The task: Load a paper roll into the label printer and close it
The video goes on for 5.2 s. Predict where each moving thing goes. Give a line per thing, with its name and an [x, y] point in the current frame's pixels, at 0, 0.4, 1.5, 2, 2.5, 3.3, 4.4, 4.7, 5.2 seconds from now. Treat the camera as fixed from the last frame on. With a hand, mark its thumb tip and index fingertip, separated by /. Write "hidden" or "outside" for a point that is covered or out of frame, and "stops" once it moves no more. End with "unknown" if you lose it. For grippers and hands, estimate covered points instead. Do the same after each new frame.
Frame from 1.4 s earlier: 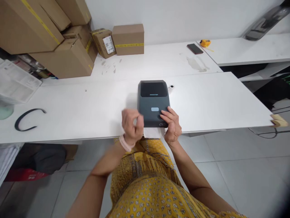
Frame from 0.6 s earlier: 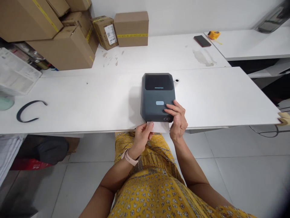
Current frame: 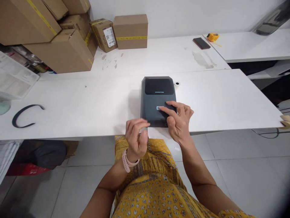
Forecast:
dark grey label printer: [159, 101] [159, 99] [160, 101] [159, 92] [158, 90] [158, 87] stops
large white label roll: hidden hidden hidden [157, 98] [157, 98] [153, 97] [207, 105] [194, 96] [188, 104]
left hand: [145, 130]/[151, 128] [158, 120]/[153, 103] [144, 124]/[137, 104] [145, 107]/[140, 97] [143, 108]/[142, 99] [146, 103]/[143, 94] [144, 102]/[143, 87] stops
right hand: [169, 117]/[159, 108] [162, 112]/[158, 109] [180, 125]/[182, 105] [202, 23]/[188, 13] [181, 18]/outside [151, 105]/[147, 93] [197, 115]/[195, 96] [197, 95]/[189, 85] [177, 90]/[174, 88]

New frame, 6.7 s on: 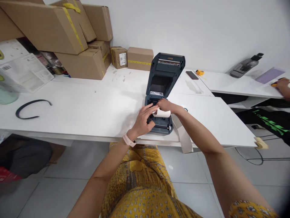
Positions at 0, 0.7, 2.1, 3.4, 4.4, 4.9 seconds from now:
dark grey label printer: [159, 99] [161, 99] [161, 109] [160, 110] [161, 105] [159, 100]
left hand: [152, 118]/[158, 107] [159, 125]/[156, 128] [159, 134]/[157, 119] [147, 130]/[148, 138] [145, 115]/[144, 109] [150, 110]/[146, 100]
right hand: [155, 112]/[157, 114] [154, 113]/[154, 112] [170, 128]/[163, 116] [168, 123]/[160, 116] [180, 102]/[185, 81] [177, 64]/[183, 50]

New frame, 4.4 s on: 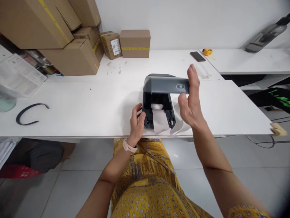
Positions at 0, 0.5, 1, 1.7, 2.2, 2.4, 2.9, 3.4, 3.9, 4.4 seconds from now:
dark grey label printer: [159, 100] [159, 93] [159, 93] [159, 97] [158, 91] stops
small white paper roll: [157, 107] [157, 107] [157, 105] [156, 102] [155, 101] [155, 101] [154, 102] [157, 104] [187, 92] [176, 90]
left hand: [143, 112]/[141, 104] [149, 105]/[145, 94] [151, 107]/[149, 93] [148, 108]/[149, 93] [146, 108]/[147, 92] [146, 108]/[147, 92] stops
right hand: [181, 96]/[187, 67] [176, 46]/[183, 23] unknown

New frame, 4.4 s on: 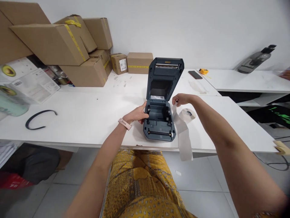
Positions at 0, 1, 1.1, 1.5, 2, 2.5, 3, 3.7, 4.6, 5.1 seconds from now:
dark grey label printer: [160, 103] [159, 103] [159, 103] [159, 103] [159, 103] [158, 103] [160, 112] [161, 117] stops
large white label roll: [187, 116] [186, 109] [186, 108] [157, 110] [156, 114] [158, 114] [158, 114] hidden hidden hidden
left hand: [149, 118]/[148, 102] [149, 118]/[146, 102] [150, 118]/[146, 102] [151, 117]/[145, 103] [149, 118]/[146, 103] [150, 117]/[146, 103] [138, 114]/[133, 109] [184, 121]/[181, 102] [181, 120]/[179, 106] [157, 144]/[156, 158]

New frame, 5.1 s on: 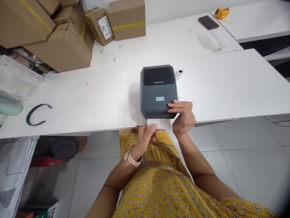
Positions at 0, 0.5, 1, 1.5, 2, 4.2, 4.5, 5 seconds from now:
dark grey label printer: [159, 93] [158, 93] [157, 92] [158, 94] [159, 92] [156, 75] stops
large white label roll: hidden hidden hidden hidden hidden [155, 89] [153, 88] [168, 80]
left hand: [156, 125]/[157, 137] [158, 125]/[158, 141] [139, 114]/[139, 104] [145, 118]/[139, 102] [140, 114]/[137, 96] [147, 94]/[147, 79] [145, 96]/[147, 83] [146, 95]/[147, 80]
right hand: [188, 116]/[168, 113] [176, 107]/[162, 102] [165, 102]/[157, 101] [178, 116]/[179, 97] [182, 113]/[184, 89] [152, 94]/[146, 79] [151, 98]/[148, 86] [173, 94]/[157, 79]

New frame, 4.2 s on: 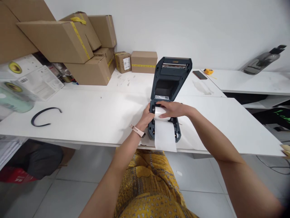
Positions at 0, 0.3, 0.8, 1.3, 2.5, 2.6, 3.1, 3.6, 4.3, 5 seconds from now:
dark grey label printer: [165, 103] [165, 103] [164, 102] [164, 104] [163, 103] [163, 103] [162, 103] [164, 105] [164, 108] [166, 118]
large white label roll: [162, 113] [160, 112] [176, 108] [196, 116] [191, 114] stops
small white paper roll: [182, 105] [182, 105] [182, 105] [182, 105] [206, 91] [166, 113] [162, 116] [166, 120] [162, 120] hidden
left hand: [155, 116]/[157, 104] [154, 117]/[156, 107] [155, 117]/[157, 105] [156, 116]/[156, 102] [154, 117]/[158, 103] [154, 117]/[158, 105] [156, 116]/[156, 105] [162, 131]/[170, 120] [168, 140]/[171, 140] [167, 142]/[169, 143]
right hand: [159, 116]/[155, 104] [158, 120]/[156, 109] [179, 120]/[167, 106] [193, 123]/[190, 111] [198, 92]/[181, 93] [169, 114]/[163, 112] [158, 119]/[160, 120] unknown

